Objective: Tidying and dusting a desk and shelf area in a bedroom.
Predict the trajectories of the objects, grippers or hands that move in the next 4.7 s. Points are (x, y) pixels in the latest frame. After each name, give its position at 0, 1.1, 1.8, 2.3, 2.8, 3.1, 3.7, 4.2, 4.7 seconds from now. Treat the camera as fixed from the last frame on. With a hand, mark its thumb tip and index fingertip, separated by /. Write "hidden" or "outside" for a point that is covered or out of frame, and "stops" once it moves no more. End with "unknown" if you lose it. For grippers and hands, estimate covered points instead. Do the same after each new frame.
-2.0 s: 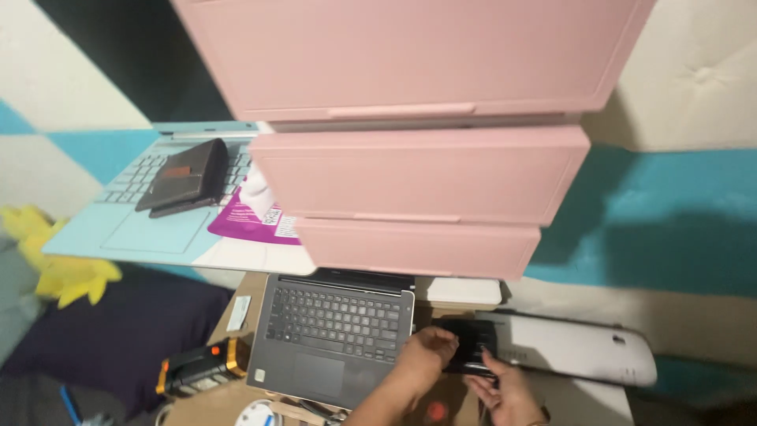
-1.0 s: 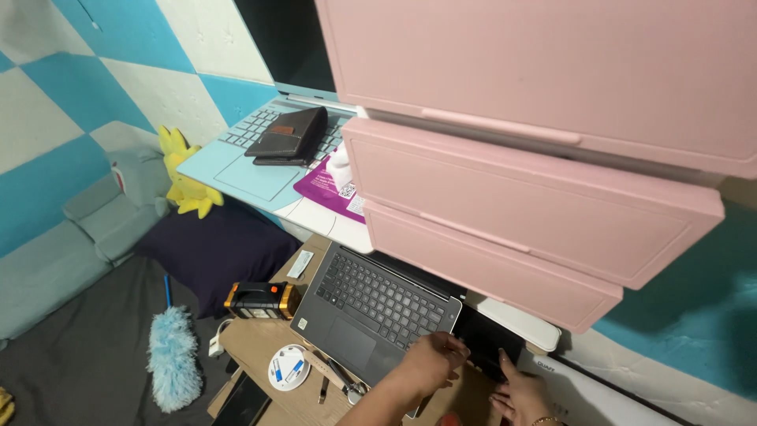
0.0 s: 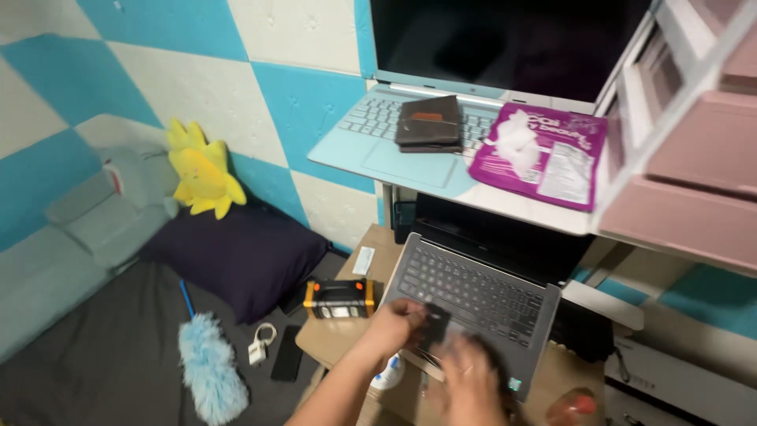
wristwatches with black and pink straps: (421, 360) (421, 360) (428, 351) (450, 305) (507, 270) (602, 261) outside hidden hidden
left hand: (424, 312)/(426, 314) (376, 335)/(377, 338) (397, 332)/(403, 324) (397, 319)/(419, 310) (463, 268)/(465, 255) (619, 258)/(617, 231) outside unknown
right hand: (431, 387)/(435, 344) (462, 401)/(472, 369) (449, 359)/(450, 332) (474, 303)/(464, 273) (545, 293)/(536, 265) (605, 292)/(606, 260) outside outside outside

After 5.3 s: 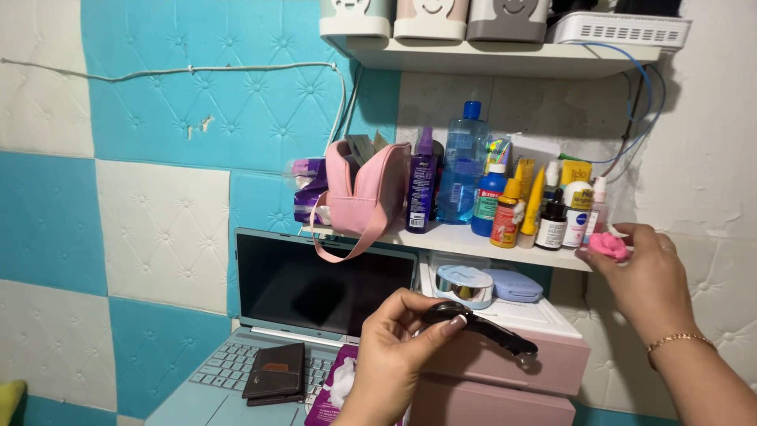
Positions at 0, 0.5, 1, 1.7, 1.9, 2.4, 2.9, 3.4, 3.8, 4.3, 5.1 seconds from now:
wristwatches with black and pink straps: (480, 328) (457, 315) (464, 314) (470, 266) (486, 236) (482, 293) (488, 298) (497, 303) stops
white tissue: (342, 383) (342, 383) (342, 383) (342, 383) (342, 383) (342, 383) (342, 383) (342, 383) (346, 390) outside outside
left hand: (454, 326)/(444, 311) (421, 288)/(423, 289) (456, 267)/(450, 274) (444, 235)/(447, 235) (468, 225)/(467, 219) (460, 301)/(457, 288) (470, 306)/(466, 290) (368, 324)/(357, 318) (347, 382)/(331, 371) outside outside
right hand: (583, 254)/(624, 233) (512, 287)/(529, 267) (495, 297)/(519, 276) (526, 264)/(528, 261) (518, 247)/(503, 231) (500, 300)/(498, 296) (506, 307)/(501, 297) (464, 323)/(453, 303) (371, 407)/(362, 392) outside/(398, 421) outside

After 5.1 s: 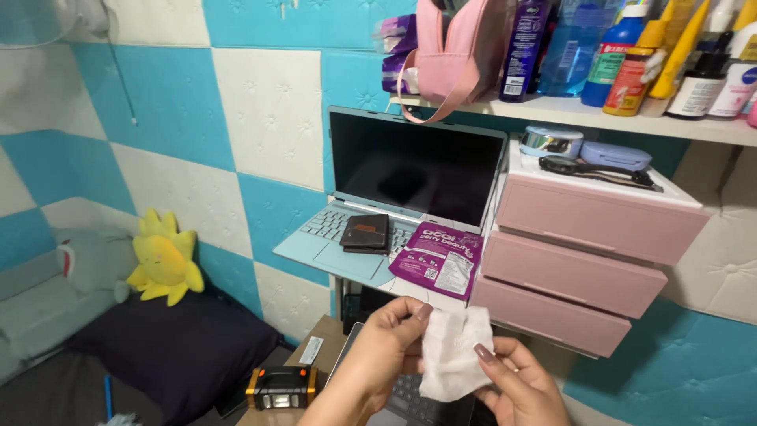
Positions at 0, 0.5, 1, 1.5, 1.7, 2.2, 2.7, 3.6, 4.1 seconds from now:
white tissue: (455, 353) (473, 368) (496, 370) (477, 313) (459, 262) (410, 73) outside outside outside
small pink zip bag: (455, 50) (455, 50) (455, 50) (455, 50) (455, 50) (455, 50) (446, 72) (431, 72) (437, 65)
left hand: (429, 308)/(436, 319) (448, 366)/(441, 335) (440, 345)/(443, 271) (458, 279)/(458, 236) (447, 230)/(453, 204) (387, 52)/(397, 59) (386, 25)/(399, 13) (381, 32)/(390, 12) (372, 55)/(377, 16)
right hand: (487, 355)/(484, 343) (495, 351)/(490, 342) (521, 354)/(524, 358) (544, 244)/(482, 231) (465, 246)/(459, 209) (461, 70)/(445, 64) outside (439, 11)/(459, 6) outside

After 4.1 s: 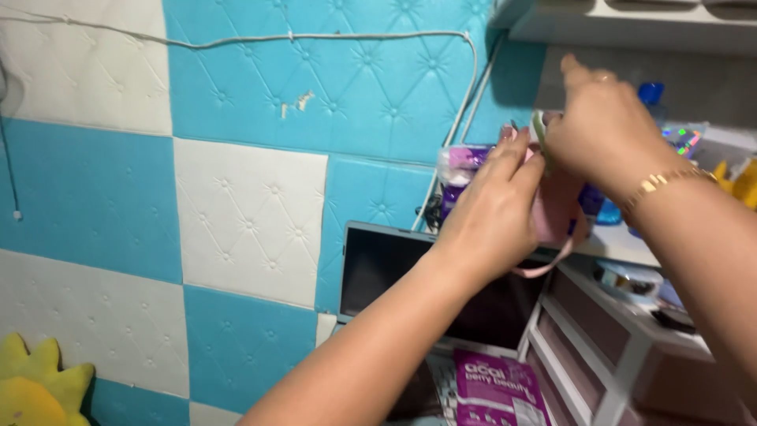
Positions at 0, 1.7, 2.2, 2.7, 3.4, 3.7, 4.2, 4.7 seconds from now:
white tissue: (538, 123) (550, 140) stops
purple acai berry pouch: (497, 393) hidden outside (610, 181) (587, 145) (585, 135) (580, 121) (580, 121)
purple spray bottle: (589, 201) (589, 201) (589, 201) (589, 201) (589, 201) (589, 201) (637, 174) (606, 170)
left hand: (523, 198)/(540, 160) (555, 385)/(550, 346) (605, 272)/(604, 238) (465, 153)/(452, 163) (500, 165)/(454, 162) (515, 167)/(463, 162) stops

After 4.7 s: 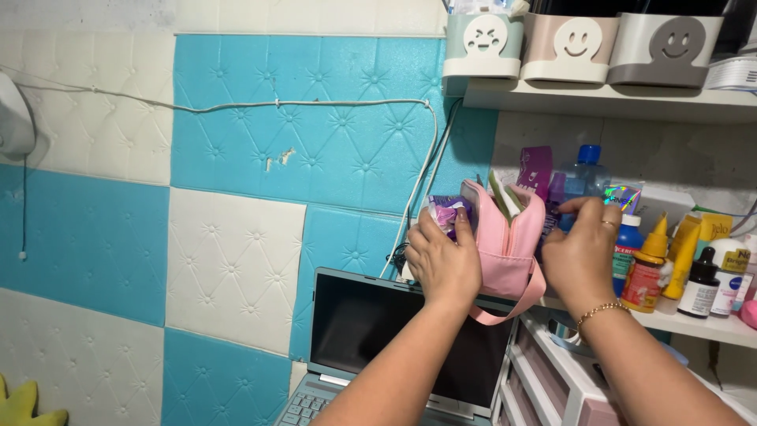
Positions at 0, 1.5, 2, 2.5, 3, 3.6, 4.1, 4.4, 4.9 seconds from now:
wristwatches with black and pink straps: (632, 377) (632, 377) (632, 377) (632, 377) (632, 377) (632, 377) (677, 388) (635, 373) (637, 375)
brown leather wallet: outside outside outside (376, 425) outside outside outside outside (742, 400)
left hand: (463, 216)/(422, 210) (356, 329)/(340, 323) (345, 386)/(339, 390) (348, 391)/(342, 381) (403, 417)/(416, 418) outside (724, 395)/(681, 376) (666, 396)/(638, 374) (678, 398)/(651, 388)
right hand: (560, 229)/(569, 209) (532, 325)/(544, 298) (366, 422)/(391, 415) (381, 415)/(399, 401) (443, 414)/(439, 412) outside outside outside outside/(754, 360)

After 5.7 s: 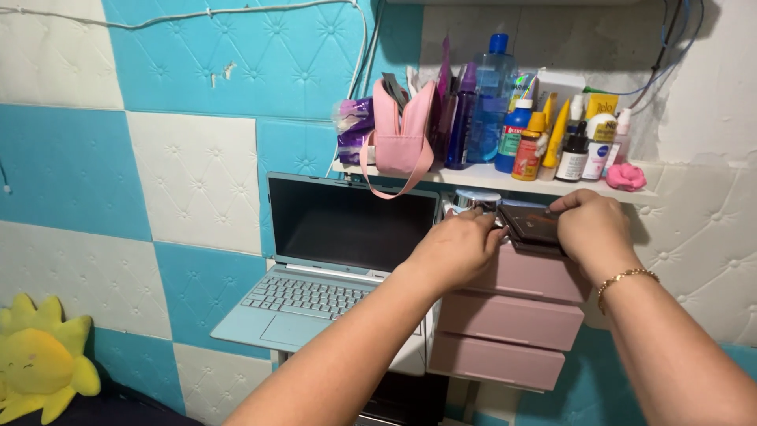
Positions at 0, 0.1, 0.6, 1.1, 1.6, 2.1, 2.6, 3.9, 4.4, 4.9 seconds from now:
wristwatches with black and pink straps: (492, 217) (497, 221) (497, 231) (497, 231) hidden hidden hidden hidden hidden hidden
left hand: (504, 231)/(491, 228) (508, 235)/(495, 212) (478, 266)/(458, 222) (359, 375)/(366, 346) (231, 424)/(241, 411) (163, 407)/(163, 419) outside outside unknown
right hand: (574, 219)/(556, 210) (570, 213)/(558, 208) (520, 248)/(529, 226) (410, 410)/(405, 384) outside outside outside outside outside outside

